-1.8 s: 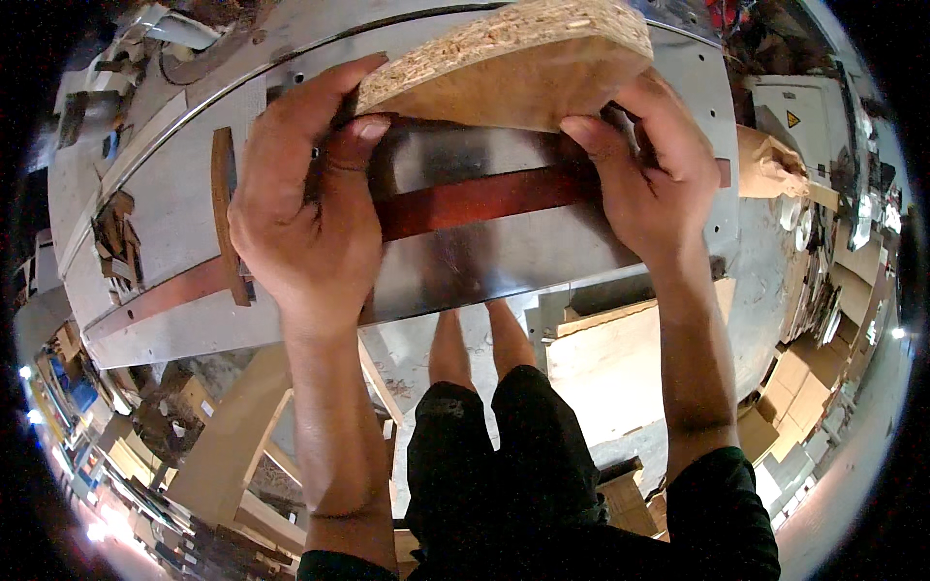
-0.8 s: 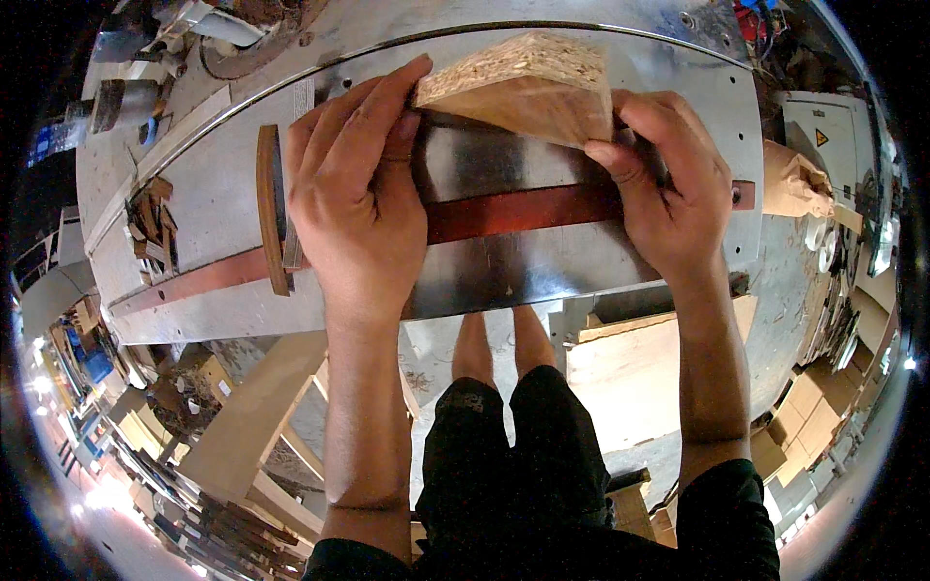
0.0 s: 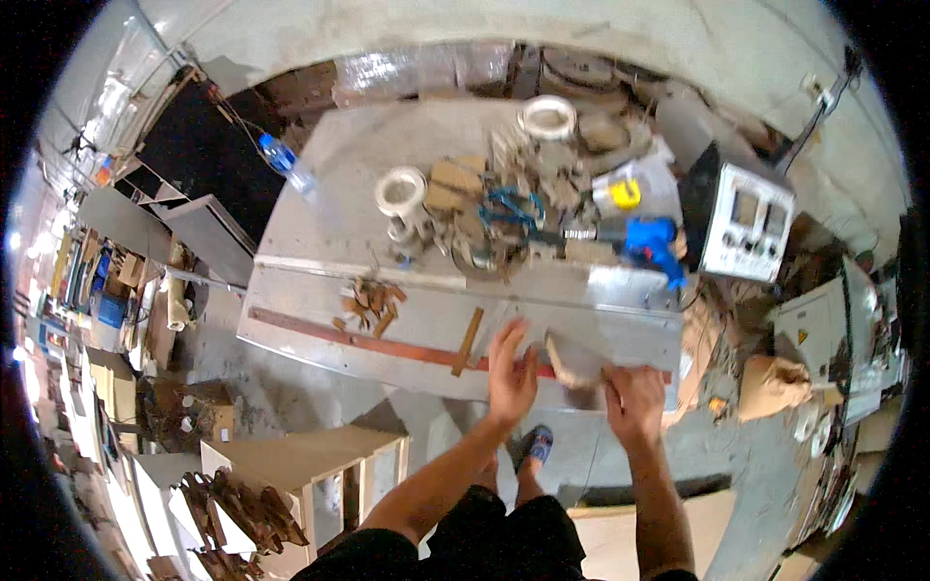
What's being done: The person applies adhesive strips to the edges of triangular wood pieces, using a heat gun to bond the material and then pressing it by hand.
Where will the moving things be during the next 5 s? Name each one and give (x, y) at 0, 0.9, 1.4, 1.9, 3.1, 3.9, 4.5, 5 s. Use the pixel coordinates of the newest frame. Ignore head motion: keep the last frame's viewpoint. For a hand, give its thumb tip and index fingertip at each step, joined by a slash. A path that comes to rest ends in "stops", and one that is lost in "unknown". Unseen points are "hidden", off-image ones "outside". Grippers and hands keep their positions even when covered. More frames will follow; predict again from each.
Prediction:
triangular wood piece: (575, 363) (543, 450) (640, 440) (656, 433) (632, 489) (655, 499) (627, 501) (639, 511)
left hand: (533, 349)/(524, 325) (533, 424)/(534, 388) (644, 423)/(615, 369) (658, 412)/(619, 350) (623, 455)/(614, 420) (657, 478)/(636, 448) (626, 471)/(606, 432) (642, 483)/(615, 444)
right hand: (609, 385)/(608, 370) (578, 423)/(486, 372) (668, 310)/(616, 387) (711, 351)/(569, 368) (737, 550)/(568, 391) (687, 395)/(620, 445) (725, 500)/(649, 351) (687, 441)/(655, 299)

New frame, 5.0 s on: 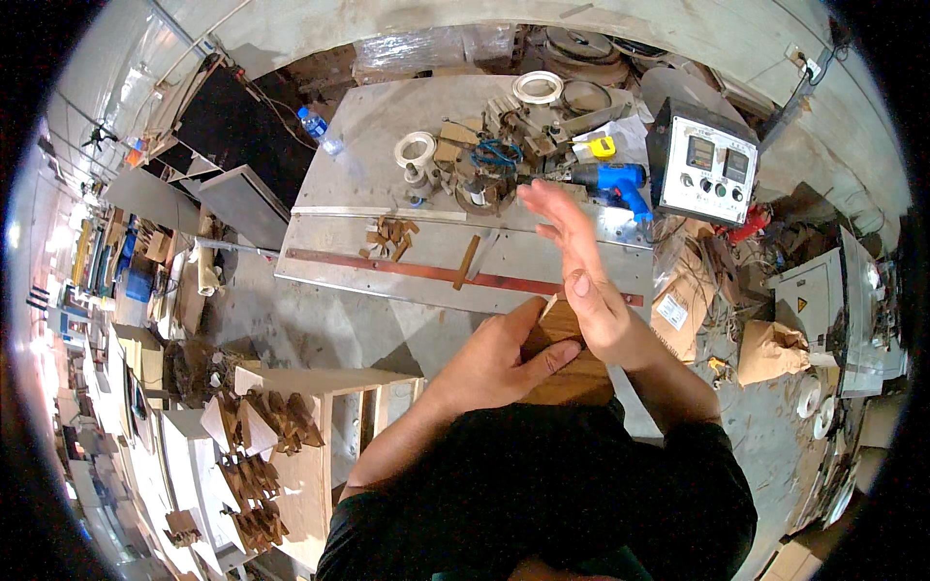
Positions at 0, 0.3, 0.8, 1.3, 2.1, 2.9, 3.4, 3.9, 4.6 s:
triangular wood piece: (564, 360) (558, 358) (551, 363) (523, 331) (548, 359) (510, 312) (458, 299) (436, 296) (306, 386)
left hand: (575, 350)/(556, 321) (570, 346)/(552, 313) (559, 349)/(551, 316) (526, 311)/(519, 289) (555, 351)/(542, 316) (491, 281)/(500, 259) (454, 261)/(491, 290) (460, 259)/(497, 272) (283, 406)/(297, 382)
right hand: (567, 274)/(542, 188) (539, 267)/(510, 198) (523, 278)/(483, 213) (558, 305)/(527, 227) (548, 224)/(485, 146) (568, 212)/(502, 193) (528, 285)/(509, 240) (467, 354)/(442, 304) (350, 416)/(323, 382)

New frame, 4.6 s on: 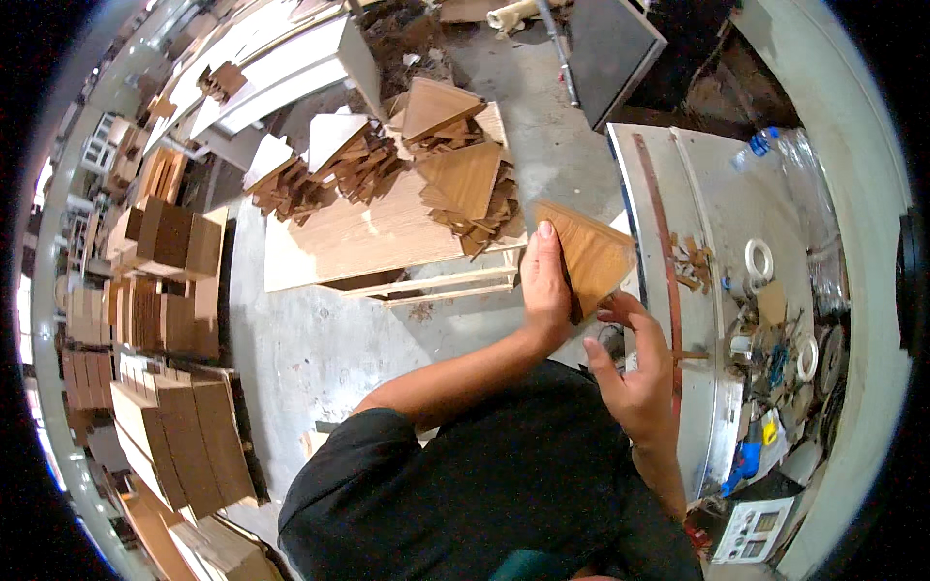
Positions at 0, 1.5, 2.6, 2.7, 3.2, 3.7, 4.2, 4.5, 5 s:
triangular wood piece: (586, 257) (461, 170) (461, 170) (461, 170) (461, 170) hidden hidden hidden hidden
brown edge banding strip: (692, 353) (692, 353) (692, 353) (692, 353) (692, 353) (692, 353) (692, 353) (690, 358) (735, 477)
left hand: (540, 223)/(573, 232) (439, 197)/(430, 203) (687, 420)/(702, 400) (693, 414)/(708, 395) (724, 217)/(732, 206) (696, 283)/(699, 285) (669, 352)/(672, 335) (676, 329)/(677, 317) (713, 438)/(713, 428)
right hand: (590, 345)/(618, 297) (507, 225)/(523, 199) (673, 423)/(676, 419) (683, 415)/(686, 410) (726, 357)/(730, 349) (715, 379)/(714, 380) (684, 397)/(674, 410) (686, 412)/(680, 418) (720, 440)/(722, 433)

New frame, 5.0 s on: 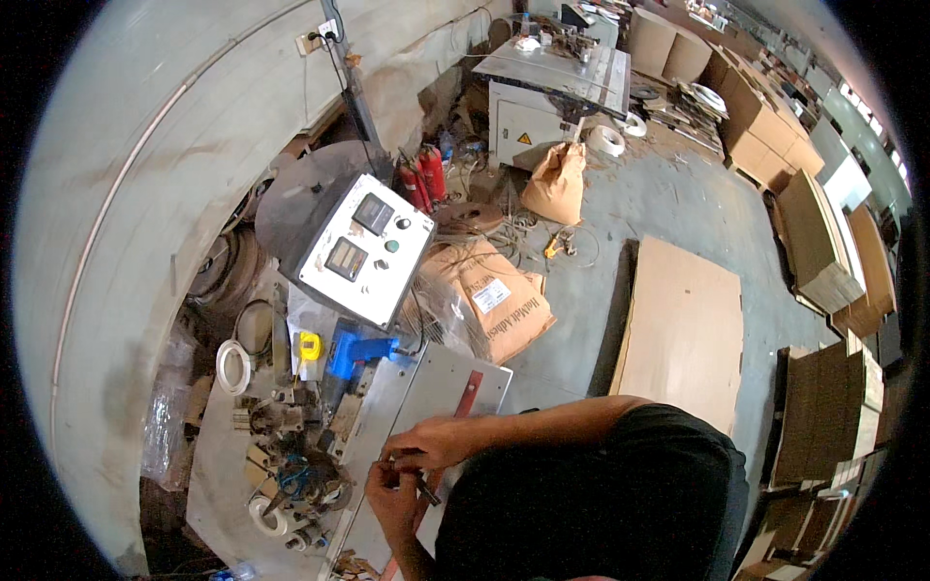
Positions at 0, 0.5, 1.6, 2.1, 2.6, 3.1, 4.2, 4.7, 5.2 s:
brown edge banding strip: (416, 481) (398, 407) (420, 460) (421, 468) (422, 433) stops
blue heat gun: (344, 357) (344, 357) (344, 357) (328, 359) (402, 325) (440, 342) (444, 364) stops
left hand: (407, 465)/(401, 469) (397, 443)/(401, 446) (417, 480)/(431, 484) (419, 489)/(431, 490) (408, 447)/(421, 447) stops
right hand: (402, 470)/(391, 458) (396, 380)/(398, 390) (370, 370)/(349, 339) (361, 364)/(341, 333) (418, 341)/(413, 312) (465, 332)/(458, 306) (469, 351)/(466, 328) stops

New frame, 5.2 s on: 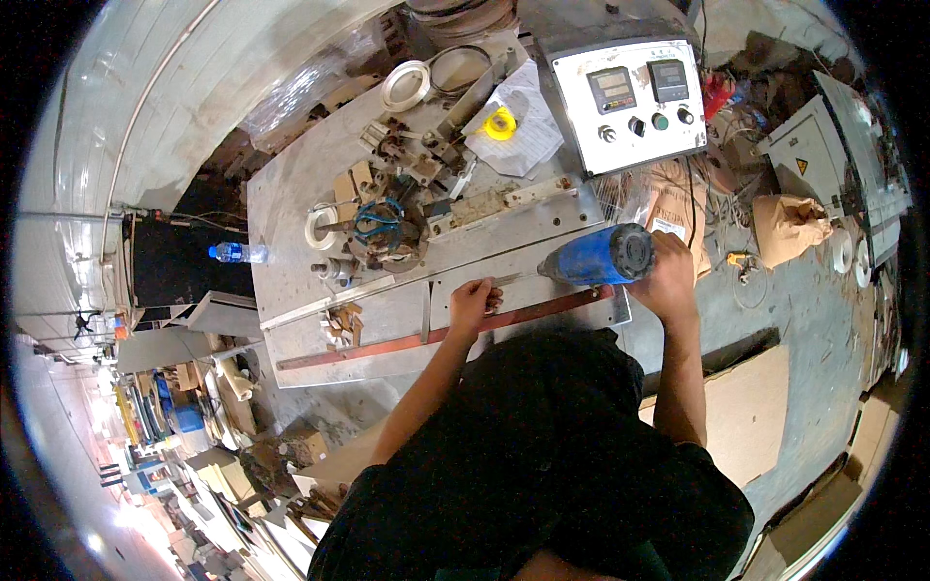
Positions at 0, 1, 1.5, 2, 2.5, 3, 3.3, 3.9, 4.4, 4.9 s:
blue heat gun: (597, 257) (622, 250) (627, 244) (622, 251) (603, 271) (605, 273) (583, 268) (553, 267) stops
left hand: (489, 279)/(496, 285) (501, 284)/(502, 283) (509, 298)/(500, 282) (508, 300)/(498, 284) (502, 299)/(489, 282) (469, 315)/(441, 297) (465, 317)/(442, 299) (442, 317)/(425, 308) stops
right hand: (626, 270)/(642, 251) (651, 258)/(667, 245) (651, 258)/(666, 236) (647, 264)/(662, 240) (630, 279)/(649, 264) (631, 281)/(650, 266) (617, 283)/(625, 255) (591, 274)/(588, 244) stops

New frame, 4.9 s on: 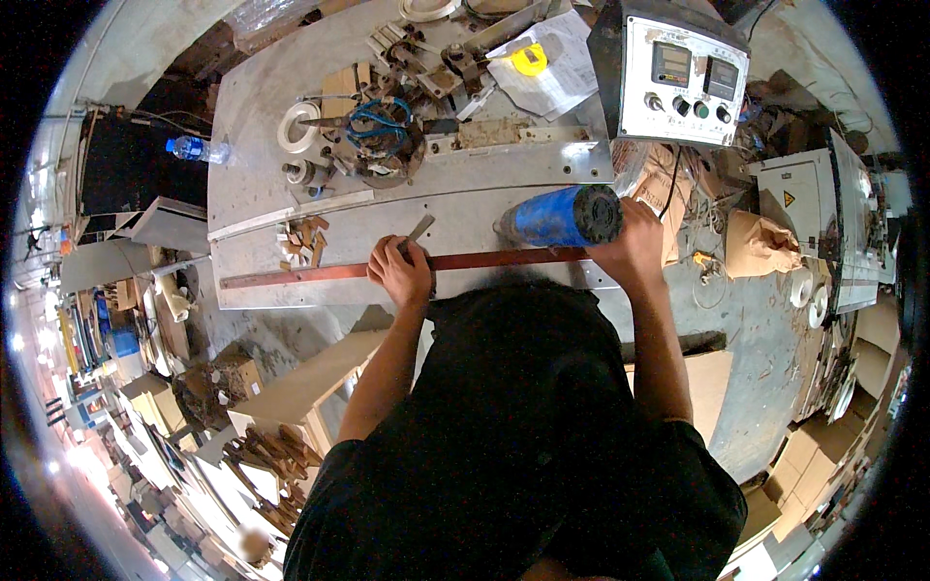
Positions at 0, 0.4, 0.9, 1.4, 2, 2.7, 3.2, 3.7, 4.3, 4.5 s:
blue heat gun: (558, 218) (577, 218) (568, 197) (559, 201) (579, 208) (568, 157) (551, 103) stops
left hand: (414, 244)/(399, 238) (414, 246)/(402, 240) (416, 245)/(405, 240) (420, 247)/(411, 241) (424, 248)/(414, 241) (411, 246)/(392, 234) (417, 242)/(401, 232) (413, 242)/(409, 239) (432, 240)/(426, 223) (418, 245)/(408, 232)
right hand: (593, 231)/(601, 203) (612, 241)/(624, 217) (593, 219)/(611, 208) (584, 224)/(603, 210) (599, 232)/(618, 214) (575, 192)/(594, 179) (550, 132)/(565, 139) (554, 157)/(564, 127) (495, 284)/(490, 265) (521, 276)/(516, 264)

